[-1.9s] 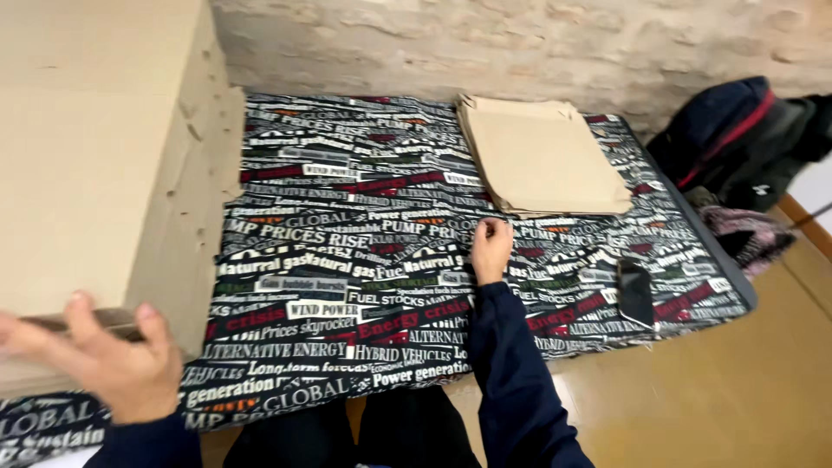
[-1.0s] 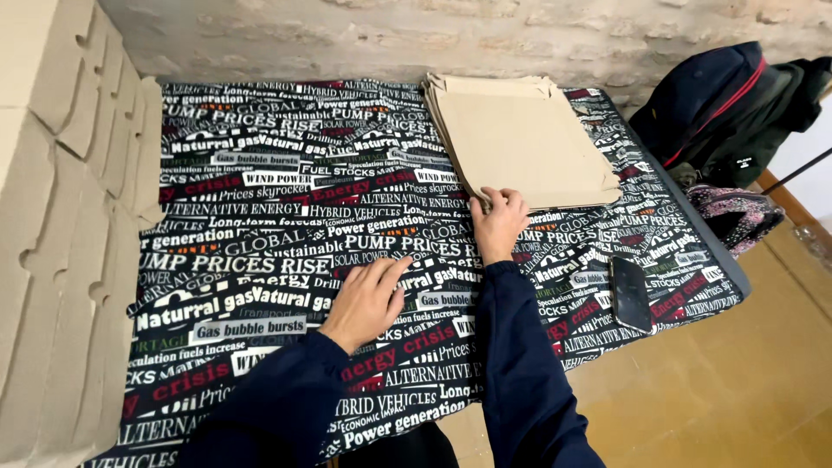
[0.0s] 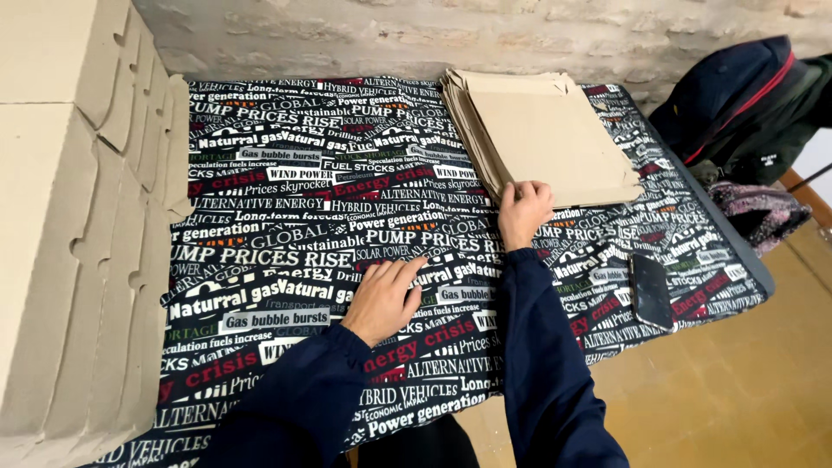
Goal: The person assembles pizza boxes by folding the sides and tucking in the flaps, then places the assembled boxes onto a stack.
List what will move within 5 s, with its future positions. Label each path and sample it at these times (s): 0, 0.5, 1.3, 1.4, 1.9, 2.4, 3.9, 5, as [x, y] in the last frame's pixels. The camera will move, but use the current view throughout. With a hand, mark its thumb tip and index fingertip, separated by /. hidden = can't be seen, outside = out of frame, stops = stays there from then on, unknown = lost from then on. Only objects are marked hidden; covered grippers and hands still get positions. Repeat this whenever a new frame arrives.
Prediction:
cardboard pizza box blank (lid half): [546, 135] [493, 168] [363, 198] [363, 192] [353, 170] stops
left hand: [418, 288]/[424, 259] [373, 255]/[376, 227] [260, 258]/[277, 247] [260, 257]/[274, 247] [274, 268]/[274, 255] [278, 268]/[279, 263] [295, 244]/[291, 231] [297, 244]/[295, 232]
right hand: [510, 185]/[516, 190] [435, 222]/[437, 222] [348, 283]/[343, 272] [348, 275]/[345, 270] [356, 252]/[348, 215] [347, 258]/[348, 218] [349, 234]/[355, 227] [342, 275]/[343, 237]

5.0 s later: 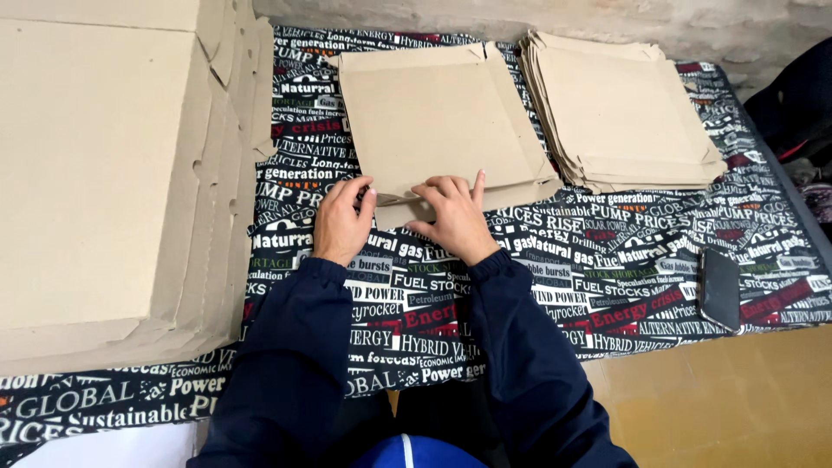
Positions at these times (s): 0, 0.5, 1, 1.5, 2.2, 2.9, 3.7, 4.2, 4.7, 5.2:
cardboard pizza box blank (lid half): [439, 124] [439, 122] [441, 123] [443, 128] [414, 152] [398, 128] [409, 130] [426, 121] stops
left hand: [373, 191]/[371, 180] [371, 189]/[373, 178] [396, 211]/[385, 187] [388, 210]/[381, 201] [346, 174]/[343, 184] [369, 191]/[370, 203] [295, 189]/[293, 165] [315, 193]/[316, 187] [341, 188]/[337, 185] [343, 183]/[338, 179]
right hand: [410, 227]/[414, 191] [429, 221]/[412, 190] [423, 200]/[414, 192] [416, 207]/[411, 197] [415, 241]/[409, 241] [439, 206]/[424, 197] [438, 206]/[420, 201] [464, 192]/[452, 185] [440, 193]/[424, 187] [433, 197]/[425, 176]

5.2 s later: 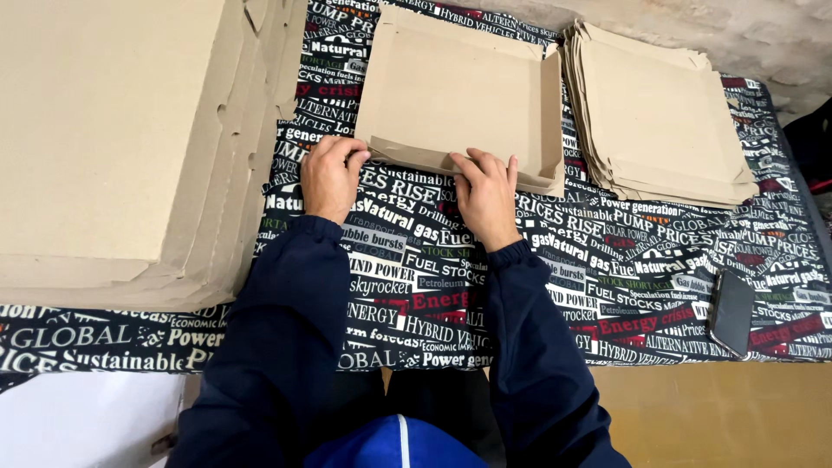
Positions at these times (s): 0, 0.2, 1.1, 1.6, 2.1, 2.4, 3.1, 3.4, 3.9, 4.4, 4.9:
cardboard pizza box blank (lid half): [464, 99] [467, 97] [466, 95] [463, 105] [421, 104] [459, 104] [471, 97] [472, 95] [471, 93] [478, 95] [478, 94]
left hand: [368, 153]/[363, 148] [380, 157]/[376, 154] [364, 144]/[363, 129] [352, 146]/[362, 130] [365, 158]/[371, 152] [406, 189]/[422, 166] [354, 170]/[363, 142] [368, 167]/[372, 159] [371, 163]/[372, 157] [387, 160]/[391, 155] [388, 176]/[402, 156]
right hand: [458, 179]/[452, 157] [456, 178]/[453, 155] [462, 174]/[469, 157] [449, 177]/[465, 180] [494, 164]/[496, 159] [416, 204]/[424, 172] [468, 168]/[482, 167] [473, 168]/[485, 168] [480, 163]/[490, 165] [471, 164]/[477, 160] [469, 166]/[477, 159]

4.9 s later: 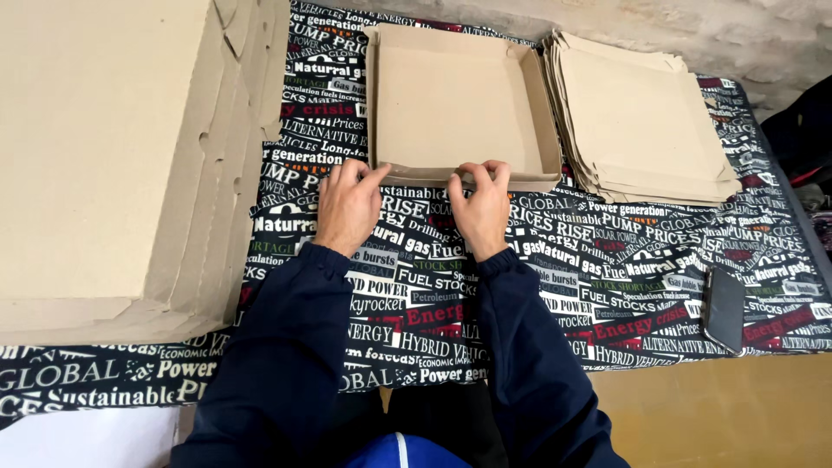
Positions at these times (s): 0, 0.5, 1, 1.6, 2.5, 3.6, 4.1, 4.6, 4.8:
cardboard pizza box blank (lid half): [459, 107] [463, 110] [440, 124] [417, 119] [434, 108] [463, 113] [469, 123] stops
left hand: [374, 191]/[387, 170] [371, 187]/[375, 153] [352, 178]/[354, 143] [395, 201]/[407, 185] [329, 169]/[335, 158] [383, 180]/[383, 179] [379, 175]/[378, 175] [383, 180]/[389, 177] [381, 180]/[388, 175]
right hand: [454, 177]/[461, 170] [430, 197]/[443, 173] [430, 199]/[440, 194] [495, 171]/[514, 142] [438, 203]/[443, 183] [459, 188]/[474, 189] [465, 186]/[486, 201] [439, 192]/[443, 188] [418, 186]/[422, 185]

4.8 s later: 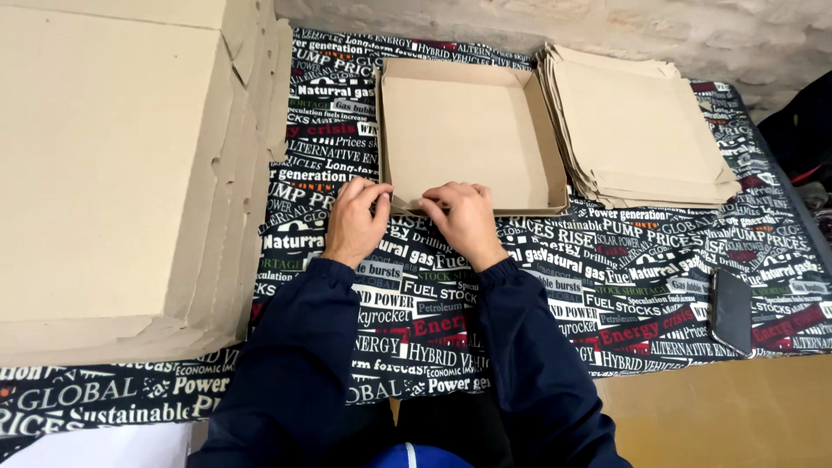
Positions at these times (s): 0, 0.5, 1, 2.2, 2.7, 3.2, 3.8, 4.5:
cardboard pizza box blank (lid half): [468, 138] [465, 134] [464, 136] [457, 34] [510, 110] [489, 135] [478, 129] [474, 135]
cardboard pizza box base: hidden hidden hidden [445, 139] [466, 149] stops
left hand: [384, 196]/[390, 191] [379, 195]/[386, 190] [382, 196]/[387, 190] [379, 192]/[385, 188] [400, 209]/[388, 174] [406, 204]/[383, 168] [392, 194]/[384, 177] [415, 218]/[397, 177]
right hand: [420, 200]/[423, 199] [399, 197]/[393, 194] [399, 202]/[391, 192] [469, 70]/[467, 64] [657, 118]/[662, 118] [596, 185]/[596, 189] [564, 200]/[569, 196] [557, 189]/[564, 179]

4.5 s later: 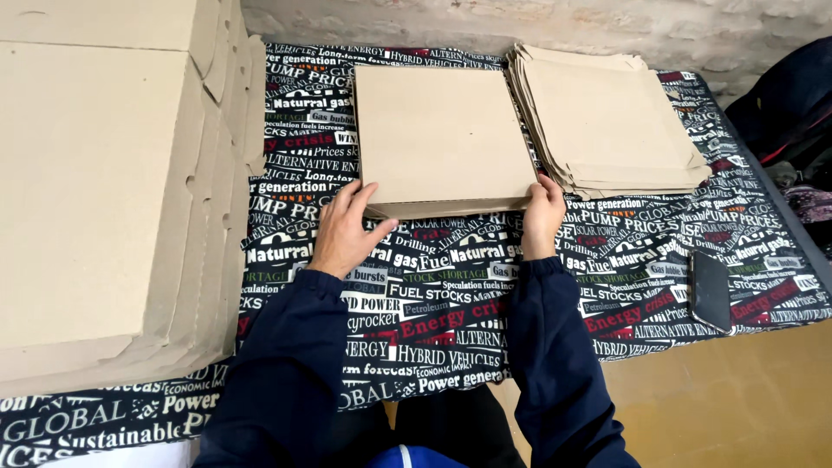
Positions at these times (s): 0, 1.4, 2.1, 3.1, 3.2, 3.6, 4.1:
cardboard pizza box blank (lid half): [443, 138] [427, 96] outside outside outside outside outside
cardboard pizza box base: [443, 148] [440, 110] [71, 4] hidden hidden hidden hidden
left hand: [395, 223]/[374, 184] [345, 192]/[311, 180] [279, 73]/[234, 87] [239, 19]/outside [238, 14]/outside [304, 82]/[289, 67] [469, 246]/[452, 212]
right hand: [533, 185]/[539, 175] [541, 170]/[518, 177] [509, 173]/[499, 181] [498, 181]/[493, 200] [496, 183]/[492, 201] [491, 184]/[487, 188] [507, 181]/[506, 186]

